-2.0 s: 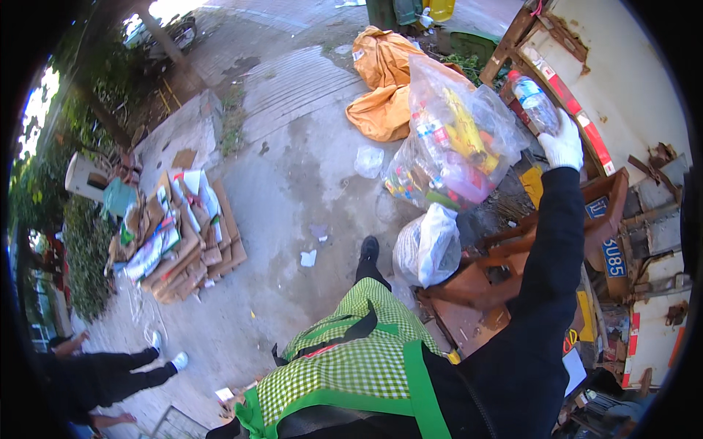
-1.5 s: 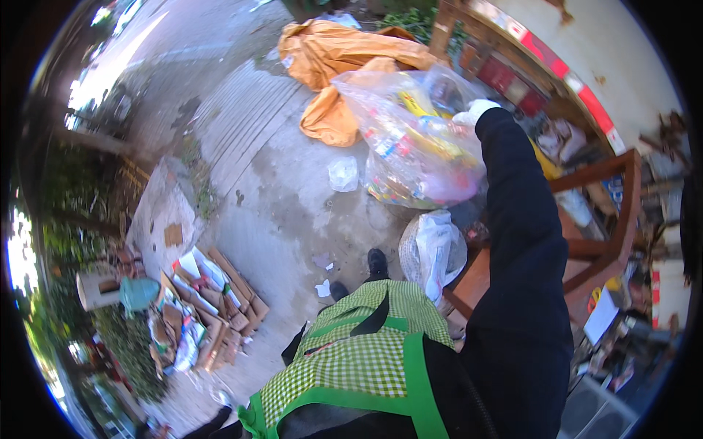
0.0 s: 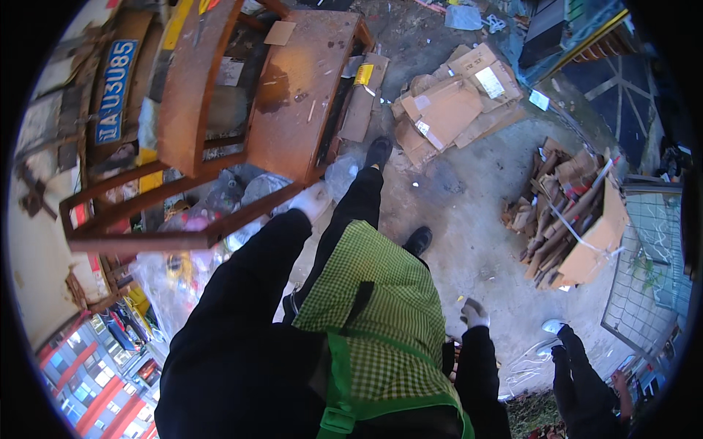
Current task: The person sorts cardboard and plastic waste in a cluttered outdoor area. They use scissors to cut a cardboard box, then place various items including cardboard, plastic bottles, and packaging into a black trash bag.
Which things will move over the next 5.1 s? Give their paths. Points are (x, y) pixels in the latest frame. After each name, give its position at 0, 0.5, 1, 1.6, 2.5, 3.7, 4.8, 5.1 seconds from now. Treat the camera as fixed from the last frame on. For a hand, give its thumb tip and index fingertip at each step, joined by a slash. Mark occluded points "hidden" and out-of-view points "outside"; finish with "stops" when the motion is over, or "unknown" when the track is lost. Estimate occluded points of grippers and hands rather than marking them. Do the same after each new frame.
flat cardboard with yellow label: (362, 97) (364, 94) (366, 98) (423, 86) (457, 95) stops
left hand: (327, 198)/(323, 190) (363, 112)/(347, 106) (367, 113)/(361, 109) (414, 104)/(414, 92) (317, 131)/(323, 128) (290, 90)/(293, 88) (318, 1)/(315, 6) outside
right hand: (465, 308)/(466, 302) (411, 269)/(411, 265) (411, 260)/(410, 257) (403, 263)/(402, 260) (361, 303)/(364, 299) (468, 205)/(468, 204) outside outside

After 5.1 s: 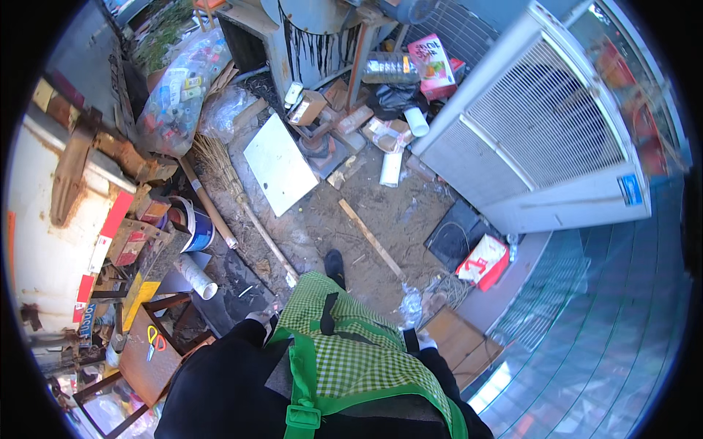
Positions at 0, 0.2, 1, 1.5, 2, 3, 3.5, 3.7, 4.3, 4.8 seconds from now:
large clear plastic jug with orange cap: (390, 68) (390, 68) (391, 71) (419, 99) (341, 243) (369, 179) (364, 141) (356, 135) (373, 139) (354, 160)
black trash bag: (395, 101) (395, 101) (395, 101) (395, 101) (395, 101) (399, 100) (401, 106) (402, 104) (419, 124) (383, 133)
left hand: (269, 317)/(265, 318) (266, 299)/(266, 300) (357, 303)/(355, 305) (402, 113)/(393, 117) (348, 255)/(349, 256) (377, 203)/(380, 203) (391, 123)/(374, 136) (393, 112)/(365, 122) (409, 144)/(407, 144) (369, 180)/(384, 183)
right hand: (411, 336)/(413, 334) (429, 256)/(431, 251) (428, 59)/(430, 63) (415, 108)/(414, 103) (436, 63)/(445, 63) (410, 110)/(410, 108) (416, 139)/(409, 132) (419, 144)/(411, 138) (386, 107)/(377, 105) (399, 137)/(395, 139)

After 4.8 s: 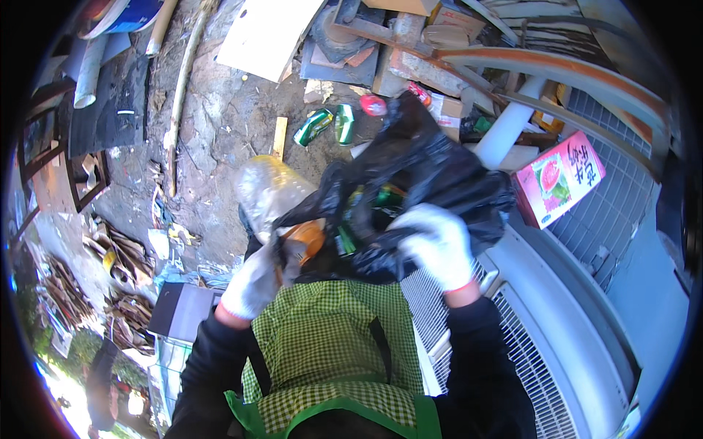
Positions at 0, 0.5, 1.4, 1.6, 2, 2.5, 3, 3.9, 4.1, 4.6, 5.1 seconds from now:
pink guava milk carton: (557, 179) (557, 179) (548, 185) (549, 186) (544, 179) (554, 179) (568, 209) (231, 145) (259, 172) stops
black trash bag: (401, 192) (239, 218) (264, 180) (263, 178) (256, 184) (244, 191) (194, 237) (219, 244) (225, 236) (223, 241) (220, 243)
green, white and red cardboard box: (543, 182) (543, 182) (543, 182) (543, 182) (543, 182) (543, 182) (543, 182) (543, 182) (543, 182) (537, 192) (535, 201)
left hand: (263, 255)/(301, 243) (198, 259)/(200, 259) (194, 244)/(196, 240) (197, 243)/(199, 239) (189, 246)/(191, 243) (191, 245)/(189, 235) (173, 283)/(166, 272) (207, 285)/(201, 275) (211, 287)/(205, 272) (204, 298)/(197, 283) (200, 294)/(195, 279)
right hand: (404, 242)/(396, 228) (360, 251)/(358, 233) (565, 132)/(585, 130) (571, 132)/(582, 136) (592, 159)/(589, 168) (607, 180)/(598, 178) (600, 217)/(601, 207) (378, 171)/(376, 156) (540, 152)/(544, 143) (547, 165)/(557, 152) (551, 210)/(555, 199)

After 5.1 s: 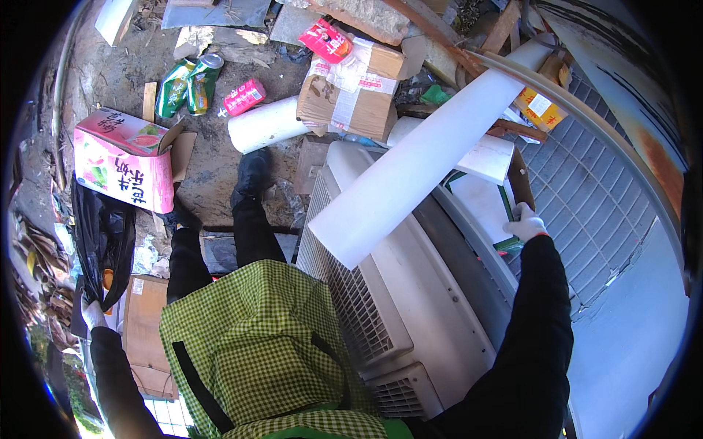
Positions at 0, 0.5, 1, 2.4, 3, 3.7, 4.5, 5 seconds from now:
black trash bag: (104, 241) (105, 237) (117, 227) (115, 227) (113, 241) stops
green, white and red cardboard box: (489, 203) (515, 216) (576, 311) hidden hidden hidden hidden hidden
left hand: (94, 303)/(89, 285) (97, 297)/(91, 279) (120, 284)/(114, 270) (122, 285)/(116, 271) (118, 301)/(110, 283) (123, 296)/(116, 277) stops
right hand: (511, 227)/(517, 213) (546, 233)/(551, 237) (586, 294)/(591, 290) (467, 199)/(462, 179) (541, 105)/(555, 105) (548, 119)/(558, 99) (560, 105)/(568, 110) (562, 107)/(561, 116)

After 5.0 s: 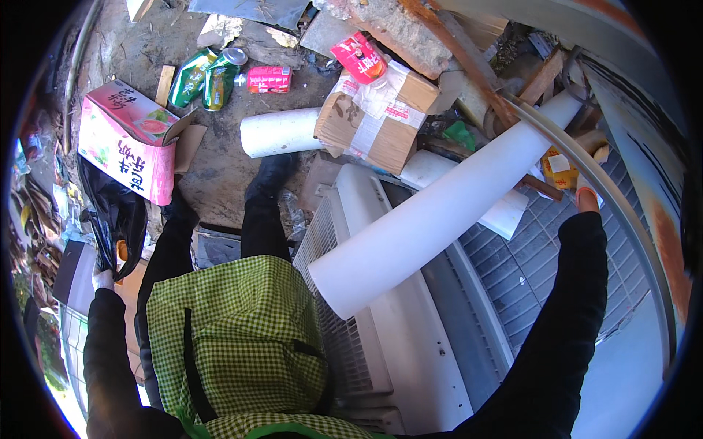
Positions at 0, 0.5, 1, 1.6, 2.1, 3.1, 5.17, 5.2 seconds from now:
large clear plastic jug with orange cap: hidden hidden (137, 244) (125, 242) (115, 242) (73, 277) (114, 290) (113, 292)
black trash bag: (113, 219) (122, 211) (121, 202) (112, 204) (102, 211) (59, 252) (124, 238) (121, 239)
cardboard box with yellow tape: (567, 165) (599, 306) (96, 149) (65, 164) stops
worn cardboard box with white tape: (377, 113) (377, 113) (392, 109) (406, 106) (404, 126) (204, 45) stops
red drink can: (268, 79) (268, 79) (268, 79) (268, 79) (268, 79) (268, 79) (260, 116) (260, 114)
left hand: (109, 272)/(106, 253) (118, 268)/(113, 250) (131, 273)/(126, 260) (120, 282)/(110, 259) (114, 279)/(105, 261) (80, 296)/(81, 290) (109, 331)/(107, 327) (110, 331)/(108, 328)
right hand: (583, 164)/(579, 172) (606, 292)/(590, 286) (229, 436)/(221, 335) (380, 109)/(381, 113) (386, 150)/(387, 144) (81, 261)/(63, 234) (273, 122)/(267, 96) (271, 124)/(267, 95)

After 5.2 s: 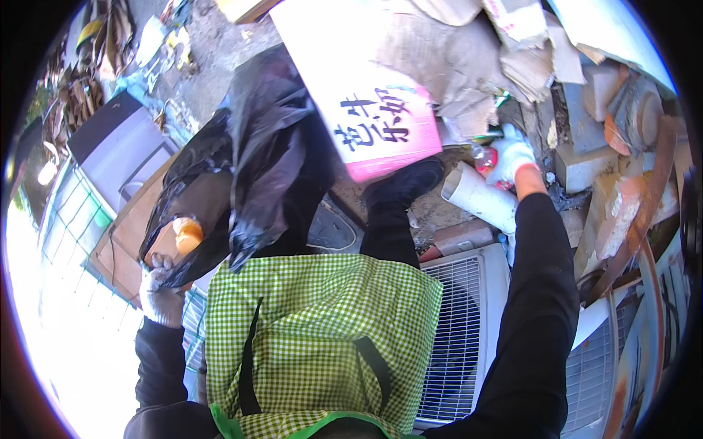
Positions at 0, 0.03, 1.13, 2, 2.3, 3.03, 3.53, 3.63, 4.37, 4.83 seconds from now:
large clear plastic jug with orange cap: (196, 217) (193, 220) (165, 223) (225, 251) (219, 253) (193, 258) (189, 264) (196, 264) (265, 286) (265, 287)
black trash bag: (250, 159) (247, 159) (205, 175) (255, 176) (232, 168) (223, 168) (198, 188) (215, 181) (259, 263) (292, 162)
worn cardboard box with white tape: (494, 55) (494, 55) (494, 55) (418, 26) (304, 10) outside outside outside (81, 83) outside
red drink can: (487, 161) (488, 160) (278, 153) (251, 132) (242, 131) hidden hidden hidden hidden hidden
crushed green can: (477, 92) (477, 92) (477, 92) (477, 92) (477, 92) (492, 93) hidden hidden hidden hidden
left hand: (162, 272)/(158, 262) (163, 273)/(159, 264) (192, 289)/(182, 263) (208, 299)/(200, 281) (204, 297)/(196, 283) (184, 299)/(185, 275) (186, 298)/(182, 276) (194, 297)/(189, 278) (257, 318)/(249, 301) (252, 325)/(244, 310)
right hand: (498, 182)/(500, 148) (495, 181)/(500, 148) (291, 169)/(307, 146) (463, 53)/(477, 56) (315, 23)/(338, 6) (447, 90)/(450, 62) (168, 133)/(152, 113) outside unknown

